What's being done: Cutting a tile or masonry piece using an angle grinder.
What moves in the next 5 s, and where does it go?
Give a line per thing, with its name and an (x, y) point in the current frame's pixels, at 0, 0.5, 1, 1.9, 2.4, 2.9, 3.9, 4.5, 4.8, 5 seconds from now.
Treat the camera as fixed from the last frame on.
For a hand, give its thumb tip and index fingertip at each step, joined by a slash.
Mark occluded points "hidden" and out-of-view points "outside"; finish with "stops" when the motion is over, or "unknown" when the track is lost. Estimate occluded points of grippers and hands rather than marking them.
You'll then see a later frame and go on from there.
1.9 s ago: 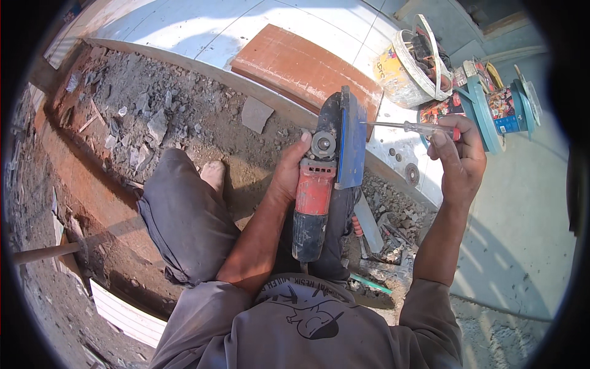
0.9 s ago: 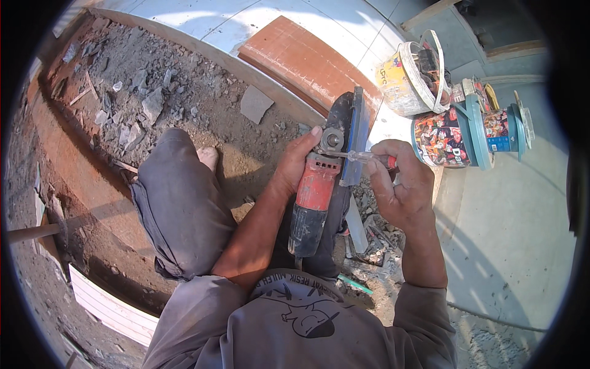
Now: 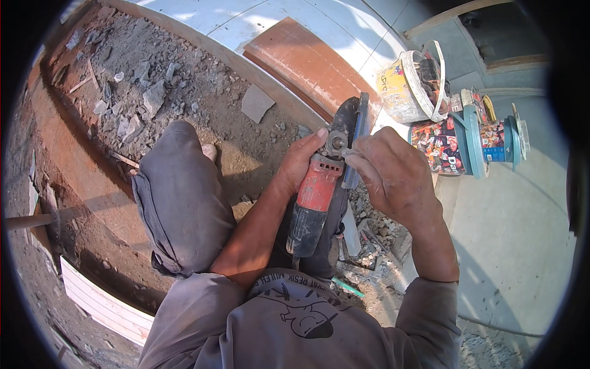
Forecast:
right hand: (360, 164)/(359, 152) (364, 167)/(366, 153) (358, 160)/(366, 147) (370, 167)/(373, 155) (358, 173)/(379, 154) (369, 174)/(367, 160) (358, 169)/(365, 154) (361, 165)/(362, 147) (361, 168)/(364, 154) (363, 169)/(370, 154)

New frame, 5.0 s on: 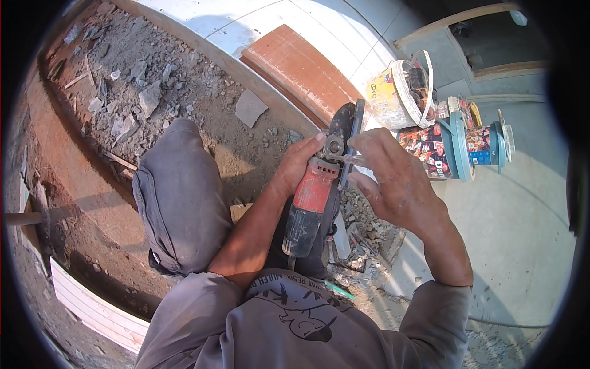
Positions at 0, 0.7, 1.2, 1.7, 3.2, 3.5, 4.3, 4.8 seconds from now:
right hand: (359, 170)/(366, 155) (354, 175)/(364, 157) (357, 166)/(366, 147) (356, 167)/(362, 147) (364, 178)/(368, 172) (366, 177)/(373, 171) (365, 174)/(367, 168) (364, 180)/(365, 174)

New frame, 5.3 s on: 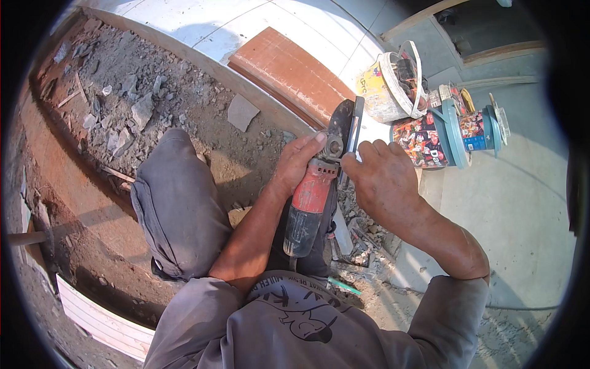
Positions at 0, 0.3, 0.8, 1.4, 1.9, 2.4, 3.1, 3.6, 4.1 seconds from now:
screwdriver with clear and red handle: (338, 161) (335, 160) (335, 161) (338, 162) (336, 161) (337, 160) (353, 155) (355, 143) (356, 142)
right hand: (357, 175)/(355, 167) (355, 176)/(355, 169) (356, 176)/(356, 171) (357, 180)/(358, 171) (357, 181)/(361, 175) (356, 174)/(360, 167) (369, 169)/(369, 159) (377, 157)/(375, 152) (376, 161)/(375, 155)

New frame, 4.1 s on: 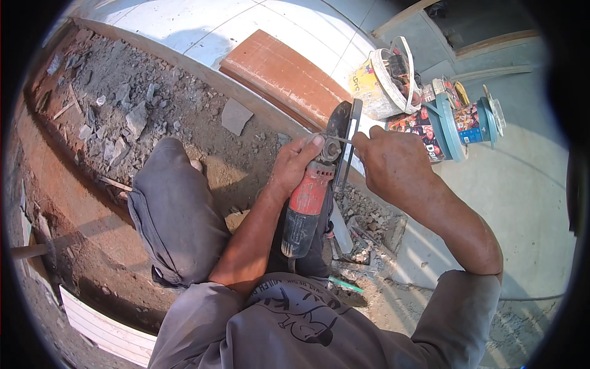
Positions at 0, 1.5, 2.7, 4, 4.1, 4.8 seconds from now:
right hand: (370, 158)/(368, 153) (368, 154)/(365, 144) (367, 152)/(368, 147) (373, 148)/(372, 140) (374, 153)/(372, 143) (376, 148)/(370, 139)

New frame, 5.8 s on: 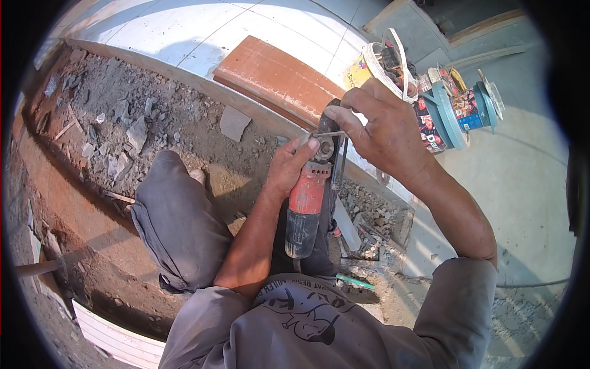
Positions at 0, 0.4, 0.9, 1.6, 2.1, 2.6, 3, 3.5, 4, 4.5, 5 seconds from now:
red and black angle grinder with blue guard: (314, 175) (308, 174) (308, 174) (303, 175) stops
screwdriver with clear and red handle: (342, 133) (328, 131) (322, 130) (317, 132) hidden hidden hidden hidden hidden hidden hidden
left hand: (313, 140)/(322, 141) (304, 139)/(316, 139) (302, 139)/(316, 140) (295, 138)/(312, 142) stops
right hand: (340, 118)/(350, 115) (341, 117)/(349, 98) (335, 131)/(338, 108) (329, 130)/(328, 103) (315, 132)/(319, 106) (324, 131)/(329, 110) (327, 128)/(328, 102) (326, 126)/(331, 105) (328, 131)/(329, 108) (320, 130)/(325, 108) (331, 130)/(339, 113)

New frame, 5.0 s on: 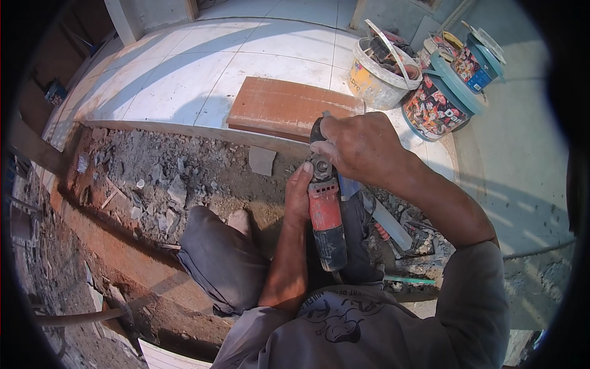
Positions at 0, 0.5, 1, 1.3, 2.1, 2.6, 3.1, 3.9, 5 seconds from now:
screwdriver with clear and red handle: hidden (316, 155) (315, 154) (314, 155) hidden hidden hidden hidden (370, 134)
right hand: (329, 150)/(329, 132) (337, 151)/(335, 134) (341, 151)/(342, 128) (333, 154)/(329, 133) (331, 161)/(330, 145) (330, 155)/(334, 139) (337, 158)/(341, 142) (351, 165)/(350, 156) (368, 136)/(355, 138)

